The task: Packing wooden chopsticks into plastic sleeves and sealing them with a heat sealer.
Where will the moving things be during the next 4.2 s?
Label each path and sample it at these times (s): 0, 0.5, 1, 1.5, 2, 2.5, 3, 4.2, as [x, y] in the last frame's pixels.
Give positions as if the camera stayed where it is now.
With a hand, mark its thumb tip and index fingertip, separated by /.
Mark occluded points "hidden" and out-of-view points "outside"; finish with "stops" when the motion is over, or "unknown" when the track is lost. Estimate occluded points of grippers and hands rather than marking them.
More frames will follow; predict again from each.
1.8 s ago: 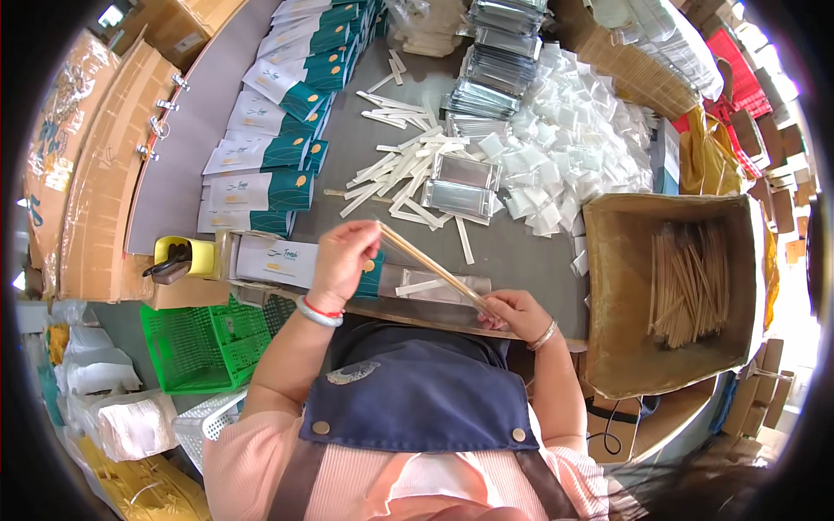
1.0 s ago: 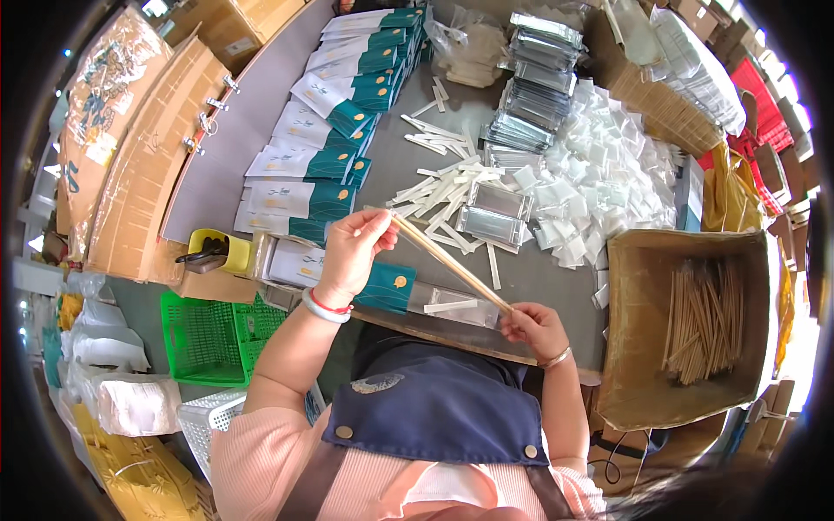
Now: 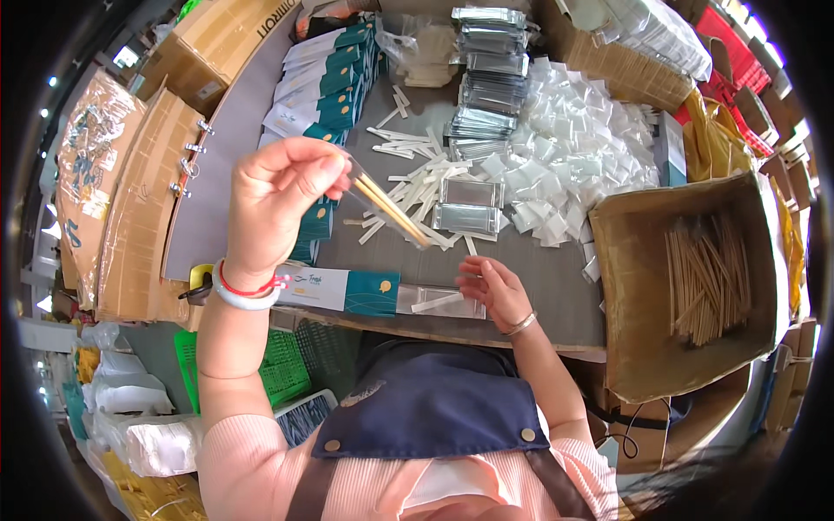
wrapped pair of wooden chopsticks: [386, 206] [405, 239] [465, 306] [462, 307] hidden hidden hidden hidden
flat metal guide strip: [439, 302] [439, 302] [439, 302] [439, 302] [439, 302] [452, 280] [452, 305] [459, 299]
white and teal sleeve: [335, 289] [335, 289] [335, 289] [334, 294] [359, 294] [304, 230] [273, 217] [273, 217]
left hand: [327, 161]/[341, 165] [303, 197]/[313, 192] [399, 290]/[399, 287] [404, 323]/[410, 294] [428, 323]/[433, 284] [362, 256]/[368, 242] [403, 301]/[372, 262] [426, 274]/[427, 244]
right hand: [487, 261]/[468, 259] [488, 273]/[475, 266] [526, 318]/[527, 312] [507, 311]/[511, 307] [444, 306]/[449, 298] [475, 310]/[487, 278] [465, 324]/[470, 289] [736, 268]/[752, 279]

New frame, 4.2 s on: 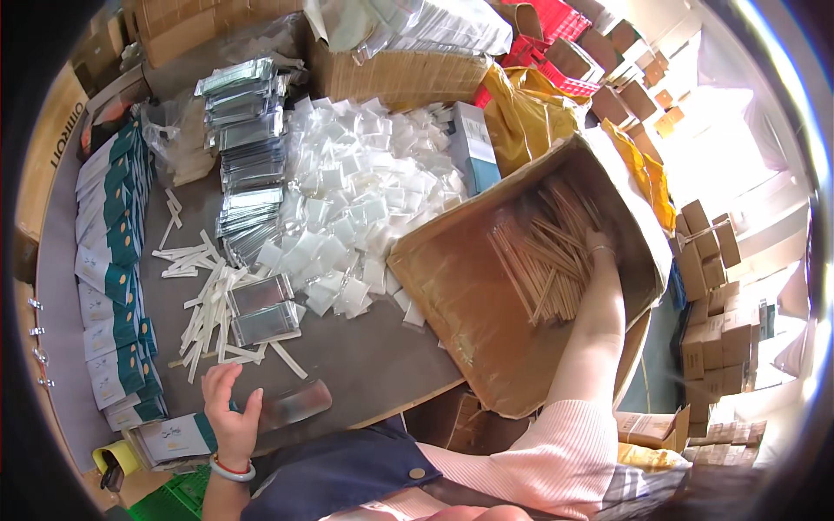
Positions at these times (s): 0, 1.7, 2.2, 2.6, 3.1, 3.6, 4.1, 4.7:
bunch of wrapped wooden chopsticks: hidden hidden hidden hidden hidden hidden [516, 266] [397, 321]
left hand: [252, 395]/[236, 369] [256, 412]/[242, 391] [303, 425]/[296, 405] [295, 421]/[286, 402] [296, 423]/[289, 403] [246, 418]/[236, 401] [217, 393]/[205, 376] [230, 343]/[223, 341]
right hand: [586, 220]/[610, 219] [490, 305]/[530, 267] [526, 258]/[536, 261] [552, 237]/[556, 237] [520, 227]/[524, 225] [485, 323]/[505, 299] [516, 298]/[522, 296] [365, 346]/[367, 345]

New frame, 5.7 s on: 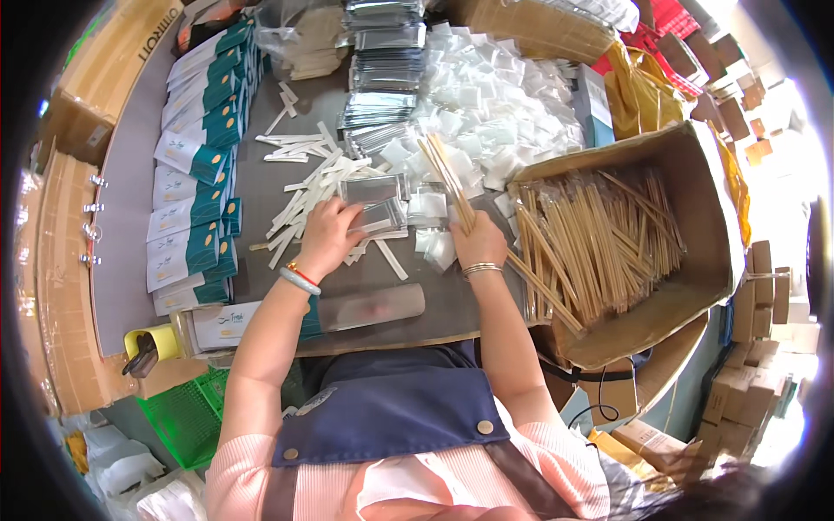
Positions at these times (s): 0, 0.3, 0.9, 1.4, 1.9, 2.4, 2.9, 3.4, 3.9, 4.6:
flat metal guide strip: [370, 307] [370, 307] [370, 307] [370, 307] [370, 307] [370, 307] [370, 307] [390, 296] [383, 299] [351, 318]
white and teal sleeve: [248, 322] [248, 322] [248, 322] [248, 322] [248, 322] [256, 325] [271, 325] [263, 327] [163, 243] [163, 243]
bunch of wrapped wooden chopsticks: [450, 186] [465, 177] [416, 248] [405, 284] [446, 263] [384, 258] [375, 257] [370, 262] [387, 271] [350, 278]
wrapped pair of wooden chopsticks: hidden hidden hidden [374, 301] [391, 308] [379, 302] [381, 298] hidden hidden hidden
clear rectangular packet: [374, 216] [371, 218] [377, 303] [362, 312] [362, 312] [361, 309] [363, 304] hidden hidden hidden
left hand: [359, 233]/[360, 209] [357, 233]/[356, 210] [359, 297]/[362, 285] [318, 283]/[326, 266] [324, 305]/[322, 302] [343, 336]/[339, 301] [355, 327]/[351, 289] [355, 326]/[363, 294] [291, 291]/[272, 263] [335, 302]/[307, 271]
right hand: [454, 224]/[472, 221] [464, 225]/[474, 222] [421, 294]/[418, 278] [427, 327]/[424, 326] [453, 311]/[455, 305] [414, 300]/[424, 289] [403, 294]/[411, 283] [385, 309]/[391, 274] [420, 317]/[431, 278] [377, 316]/[389, 285]

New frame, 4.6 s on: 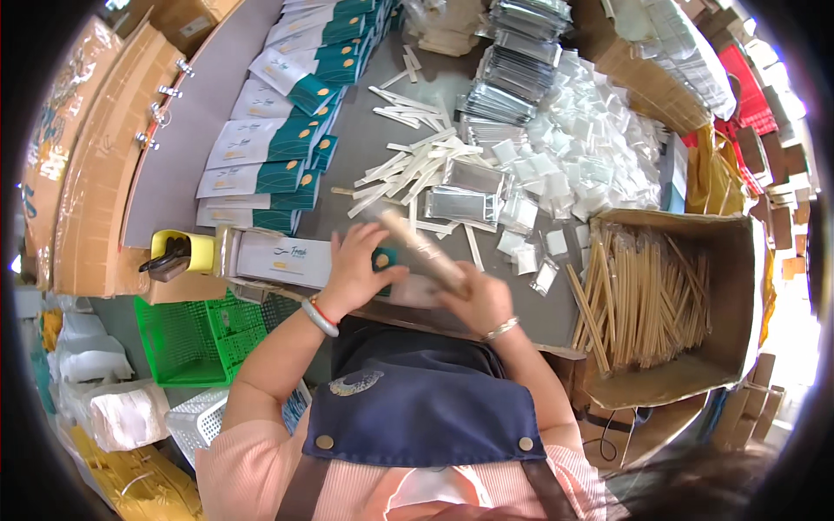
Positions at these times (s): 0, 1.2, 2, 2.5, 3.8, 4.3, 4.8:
flat metal guide strip: [424, 290] [428, 287] [454, 291] [454, 291] [454, 291] [454, 291] [472, 292]
white and teal sleeve: [313, 263] [316, 258] [308, 262] [308, 262] [317, 265] [342, 272] [350, 269]
bunch of wrapped wooden chopsticks: [425, 253] [429, 262] [551, 224] [500, 243] [510, 268] [465, 245] [448, 256]
wrapped pair of wooden chopsticks: hidden hidden hidden hidden [461, 292] [440, 289] hidden
clear rectangular packet: hidden hidden [465, 204] [464, 199] [445, 290] [438, 289] hidden
small white square sachet: hidden hidden [538, 265] [483, 292] [483, 292] hidden hidden
left hand: [401, 271]/[384, 232] [392, 282]/[373, 239] [427, 217]/[423, 210] [448, 218]/[446, 201] [392, 304]/[399, 278] [412, 309]/[422, 268] [421, 294]/[447, 294]
right hand: [440, 297]/[459, 272] [458, 313]/[472, 274] [529, 263]/[539, 265] [491, 294]/[494, 284] [509, 307]/[515, 300] [457, 288]/[462, 283] [462, 310]/[477, 272]

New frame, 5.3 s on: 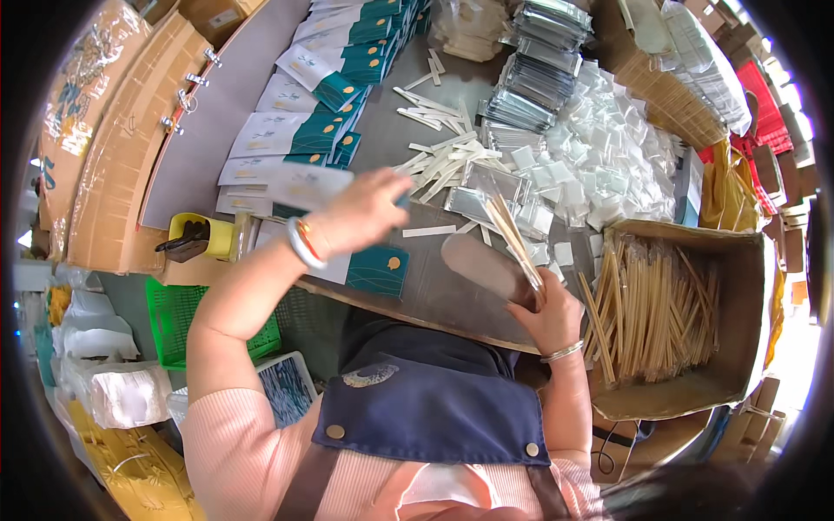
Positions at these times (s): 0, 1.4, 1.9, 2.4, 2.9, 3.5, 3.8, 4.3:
flat metal guide strip: [493, 271] [464, 285] stops
white and teal sleeve: [332, 193] [271, 174] stops
bunch of wrapped wooden chopsticks: [515, 245] [533, 217] [538, 230] [496, 264] [490, 286] [518, 280] [528, 271] [490, 246]
wrapped pair of wooden chopsticks: hidden hidden hidden hidden [471, 282] [462, 291] [478, 297] [451, 285]
clear rectangular packet: hidden [483, 206] [486, 206] [450, 238] [457, 289] [457, 289] [457, 289] [450, 284]
small white square sachet: hidden [522, 251] [511, 266] [471, 291] hidden hidden hidden hidden
left hand: [386, 226]/[389, 221] [444, 224]/[443, 214] [468, 211]/[469, 195] [434, 242]/[439, 230] [438, 263]/[443, 247] [412, 257]/[410, 253] [407, 295]/[414, 274] [414, 301]/[432, 263]
right hand: [506, 308]/[531, 273] [514, 260]/[542, 248] [516, 271]/[529, 263] [491, 303]/[504, 302] [491, 332]/[477, 323] [512, 333]/[516, 320] [527, 312]/[539, 310] [473, 288]/[484, 287]

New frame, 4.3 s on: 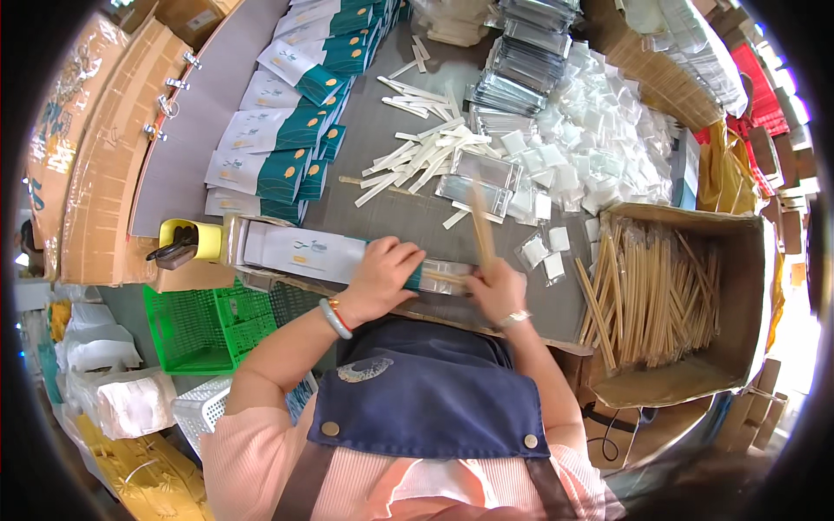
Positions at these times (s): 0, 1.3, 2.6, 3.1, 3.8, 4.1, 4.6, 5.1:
flat metal guide strip: [450, 277] [419, 271] [452, 276] [452, 276] [452, 276] [452, 276] [459, 277] [465, 272]
white and teal sleeve: [344, 258] [265, 142] [265, 142] [265, 142] [265, 142] [265, 142] [265, 142] hidden
white and teal sleeve: hidden [314, 249] [315, 250] [315, 250] [319, 251] [328, 256] [341, 255] [241, 165]
bunch of wrapped wooden chopsticks: [483, 234] [413, 249] [527, 220] [487, 261] [512, 262] [457, 248] [452, 238] [474, 246]
wrapped pair of wooden chopsticks: hidden hidden hidden hidden [470, 285] [448, 275] hidden hidden
clear rectangular packet: hidden [472, 197] [460, 195] [453, 280] [449, 279] [441, 274] hidden hidden
small white square sachet: hidden [534, 246] [504, 262] [502, 271] [498, 284] hidden hidden hidden
left hand: [409, 294]/[425, 254] [392, 249]/[375, 209] [440, 207]/[439, 195] [438, 262]/[447, 242] [404, 289]/[407, 269] [403, 294]/[415, 260] [414, 289]/[435, 268] [385, 252]/[371, 217]
right hand: [468, 278]/[480, 277] [436, 285]/[454, 260] [506, 262]/[521, 259] [497, 289]/[484, 284] [520, 297]/[527, 295] [485, 284]/[493, 275] [454, 290]/[468, 263] [487, 304]/[507, 270]

